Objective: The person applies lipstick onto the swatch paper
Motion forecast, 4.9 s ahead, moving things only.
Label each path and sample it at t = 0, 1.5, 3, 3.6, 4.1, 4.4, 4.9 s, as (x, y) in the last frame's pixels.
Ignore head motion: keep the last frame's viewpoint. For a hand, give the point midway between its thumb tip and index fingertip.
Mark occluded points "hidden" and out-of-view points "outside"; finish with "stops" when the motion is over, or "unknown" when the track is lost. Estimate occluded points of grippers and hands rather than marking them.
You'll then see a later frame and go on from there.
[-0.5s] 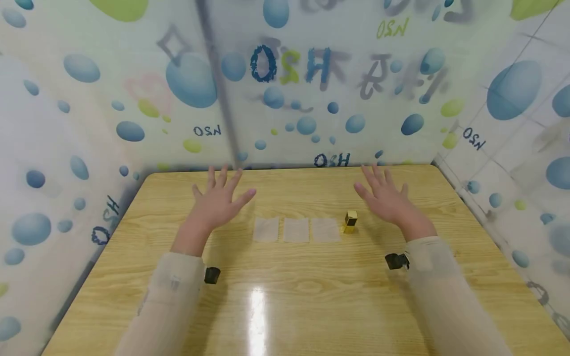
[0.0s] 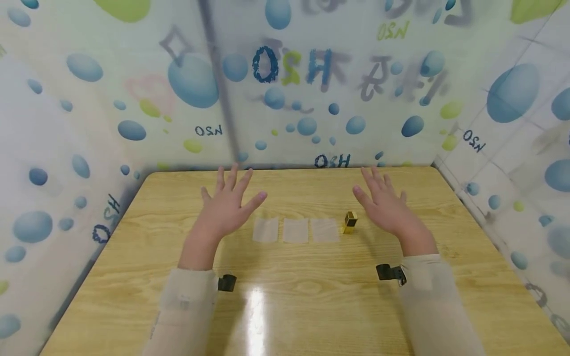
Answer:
gold lipstick tube with red bullet: (348, 229) (348, 229) (336, 227) (322, 239) (323, 237) (319, 243) (320, 246)
square gold lipstick cap with black top: (351, 219) (351, 219) (329, 220) (304, 232) (303, 230) (298, 235) (297, 239)
left hand: (252, 181) (276, 223) (297, 224) (306, 232) (296, 232) (301, 240) (302, 243)
right hand: (353, 177) (344, 217) (323, 223) (299, 239) (300, 239) (297, 247) (298, 250)

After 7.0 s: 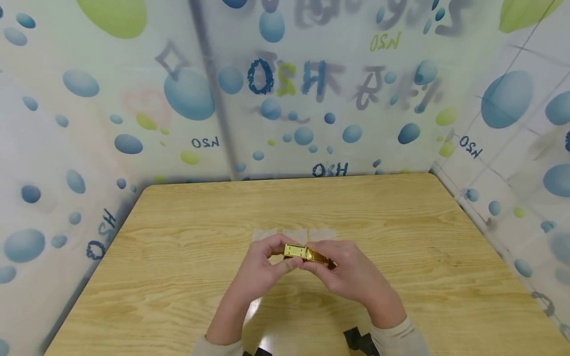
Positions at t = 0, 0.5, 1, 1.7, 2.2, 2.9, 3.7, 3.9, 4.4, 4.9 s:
gold lipstick tube with red bullet: (319, 257) (320, 250) (323, 244) (326, 239) (329, 238) (325, 239) (324, 241) (325, 240) (327, 242) (327, 244)
square gold lipstick cap with black top: (295, 251) (288, 242) (281, 237) (275, 229) (267, 229) (239, 230) (225, 238) stops
left hand: (300, 256) (293, 248) (286, 241) (278, 232) (268, 232) (239, 232) (226, 241) stops
right hand: (296, 263) (303, 257) (305, 249) (308, 242) (311, 238) (308, 242) (308, 244) (308, 244) (310, 245) (309, 248)

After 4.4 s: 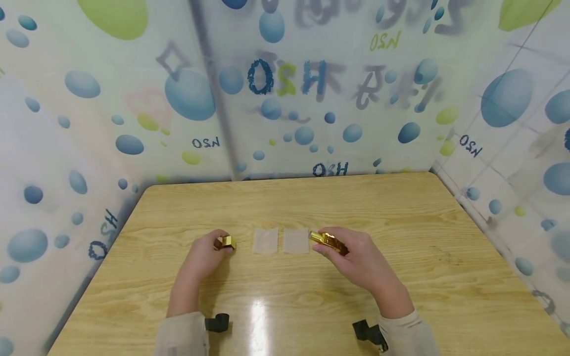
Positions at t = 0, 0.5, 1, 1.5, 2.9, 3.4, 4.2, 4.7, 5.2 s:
gold lipstick tube with red bullet: (328, 241) (328, 243) (329, 244) (328, 242) (313, 262) (315, 270) (314, 271) (306, 247) (310, 252)
left hand: (226, 243) (226, 242) (225, 239) (225, 229) (308, 251) (312, 257) (314, 259) (304, 239) (309, 243)
right hand: (311, 244) (310, 247) (311, 247) (310, 245) (309, 262) (309, 261) (310, 268) (300, 249) (307, 250)

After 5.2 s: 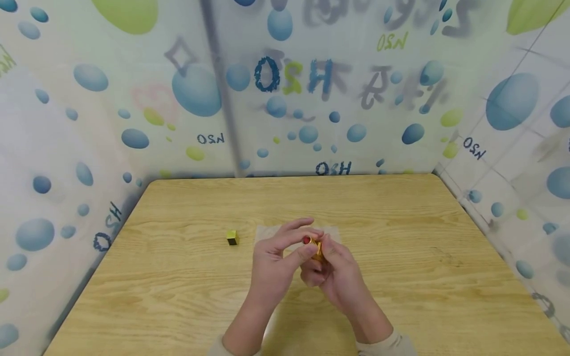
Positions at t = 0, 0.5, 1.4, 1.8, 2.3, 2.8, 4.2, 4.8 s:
gold lipstick tube with red bullet: (314, 248) (318, 253) (308, 231) (307, 233) (308, 241) (305, 240) (316, 218) (335, 213)
left hand: (314, 240) (319, 245) (305, 224) (305, 227) (305, 234) (301, 233) (305, 216) (308, 232)
right hand: (312, 246) (313, 249) (305, 228) (305, 230) (306, 238) (301, 238) (312, 219) (329, 213)

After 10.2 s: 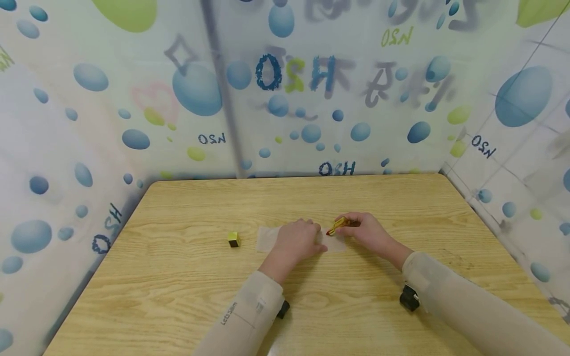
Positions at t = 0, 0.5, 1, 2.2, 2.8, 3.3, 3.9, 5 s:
gold lipstick tube with red bullet: (339, 224) (339, 225) (340, 229) (343, 237) (342, 234) (341, 230) (340, 224) (348, 215)
right hand: (331, 226) (331, 227) (331, 230) (334, 239) (333, 236) (332, 231) (331, 226) (339, 216)

